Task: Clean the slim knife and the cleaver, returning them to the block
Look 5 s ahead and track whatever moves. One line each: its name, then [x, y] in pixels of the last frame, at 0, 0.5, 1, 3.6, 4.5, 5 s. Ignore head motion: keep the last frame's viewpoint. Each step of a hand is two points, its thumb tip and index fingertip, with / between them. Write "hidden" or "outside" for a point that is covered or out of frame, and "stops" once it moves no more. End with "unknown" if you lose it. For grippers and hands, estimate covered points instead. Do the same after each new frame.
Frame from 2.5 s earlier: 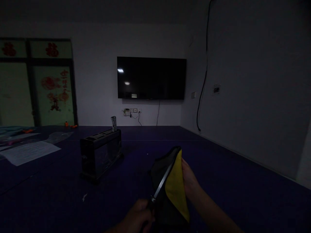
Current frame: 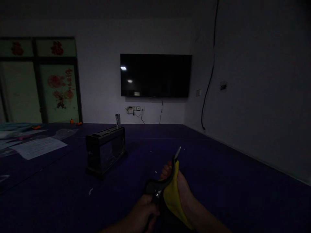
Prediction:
slim knife with black handle: [163, 184] [164, 180] [162, 174] [154, 171] [153, 171] [157, 173]
yellow and gray cloth: [171, 197] [165, 197] hidden [156, 200] [157, 200] [159, 202]
left hand: [157, 211]/[155, 217] [155, 211]/[155, 216] [155, 207]/[158, 209] [152, 198]/[154, 201] [149, 197]/[151, 201] [149, 201]/[147, 208]
right hand: [168, 163]/[171, 168] [163, 165]/[165, 175] unknown

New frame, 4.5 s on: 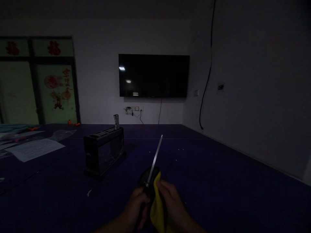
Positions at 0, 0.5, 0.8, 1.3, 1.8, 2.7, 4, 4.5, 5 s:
left hand: [148, 197]/[150, 201] [148, 201]/[145, 209] [149, 204]/[146, 211] [148, 202]/[148, 208] [150, 194]/[152, 199] [152, 194]/[155, 190] [153, 195]/[156, 193] [150, 187]/[154, 187] [152, 193]/[157, 190]
right hand: [158, 182]/[154, 187] [156, 182]/[151, 187] [156, 181]/[148, 192] [155, 180]/[148, 186] [152, 186]/[148, 197] [152, 188]/[142, 190] [152, 185]/[144, 192] [152, 185]/[145, 193] [152, 186]/[146, 196]

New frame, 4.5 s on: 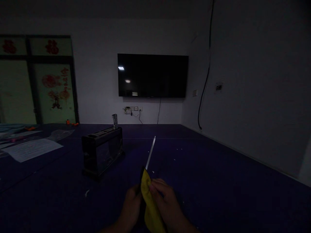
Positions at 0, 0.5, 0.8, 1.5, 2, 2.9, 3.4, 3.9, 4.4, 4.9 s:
slim knife with black handle: [147, 168] [152, 171] [148, 168] [153, 173] [148, 168] [153, 173] [152, 173] [150, 171] [152, 173] [149, 171]
left hand: [148, 187]/[152, 187] [149, 192]/[154, 190] [148, 188]/[153, 187] [151, 194]/[156, 188] [148, 187]/[152, 187] [150, 196]/[155, 194] [150, 192]/[155, 192] [149, 191]/[153, 190] [152, 194]/[155, 195] [149, 190]/[153, 190]

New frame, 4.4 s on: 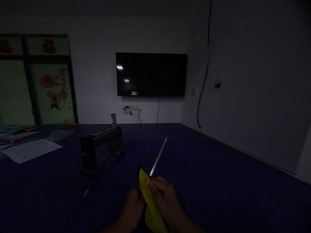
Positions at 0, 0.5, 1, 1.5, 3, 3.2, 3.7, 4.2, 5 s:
slim knife with black handle: [152, 172] [149, 170] [146, 165] [143, 166] [62, 111] [70, 111] [76, 111] [81, 110] [101, 105]
left hand: [151, 192]/[155, 193] [148, 189]/[153, 188] [148, 187]/[151, 185] [145, 189]/[147, 189] [52, 103]/[44, 107] [59, 105]/[53, 104] [61, 103]/[63, 106] [67, 100]/[71, 105] [99, 92]/[101, 96]
right hand: [150, 184]/[146, 195] [149, 184]/[145, 195] [150, 182]/[145, 190] [151, 182]/[144, 188] [153, 185]/[147, 195] [152, 185]/[147, 196] [153, 184]/[148, 196] [152, 184]/[148, 194] [152, 183]/[147, 190]

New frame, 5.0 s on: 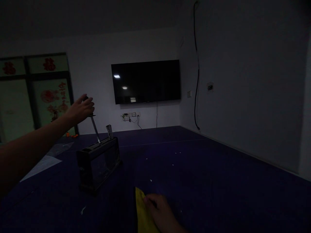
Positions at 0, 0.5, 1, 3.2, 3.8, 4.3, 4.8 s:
slim knife with black handle: [93, 121] [98, 124] [101, 136] [94, 140] [94, 140] [96, 138] [107, 129]
yellow and gray cloth: [144, 214] [142, 210] [142, 208] [125, 232] [139, 229] [137, 228] [140, 230]
black knife block: [99, 164] [99, 164] [99, 164] [99, 164] [98, 164] [96, 165] [116, 159]
cleaver with patterned silver handle: [109, 131] [109, 131] [109, 131] [109, 131] [109, 131] [112, 131] [128, 122]
left hand: [90, 109]/[93, 112] [99, 116]/[99, 119] [101, 132]/[101, 136] [90, 156]/[71, 147] [91, 155]/[81, 151] [87, 153]/[75, 147] [91, 149]/[88, 140]
right hand: [144, 196]/[140, 203] [143, 195]/[139, 205] [143, 197]/[140, 203] outside outside outside [142, 158]/[147, 147]

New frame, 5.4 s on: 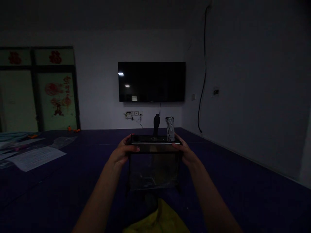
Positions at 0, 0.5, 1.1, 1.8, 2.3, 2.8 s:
slim knife with black handle: [156, 131] [161, 132] [163, 133] [198, 129] [207, 134] [207, 135]
black knife block: [154, 163] [160, 165] [166, 163] [200, 157] [210, 161] [210, 161]
cleaver with patterned silver handle: [170, 128] [175, 129] [178, 130] [206, 129] [214, 135] [215, 135]
left hand: [138, 150]/[135, 136] [144, 152]/[141, 138] [149, 150]/[141, 134] [141, 151]/[139, 142] [143, 152]/[140, 144] [144, 151]/[142, 144]
right hand: [172, 143]/[169, 133] [178, 146]/[177, 130] [181, 145]/[185, 127] [203, 140]/[225, 132] [210, 143]/[231, 139] [211, 143]/[229, 139]

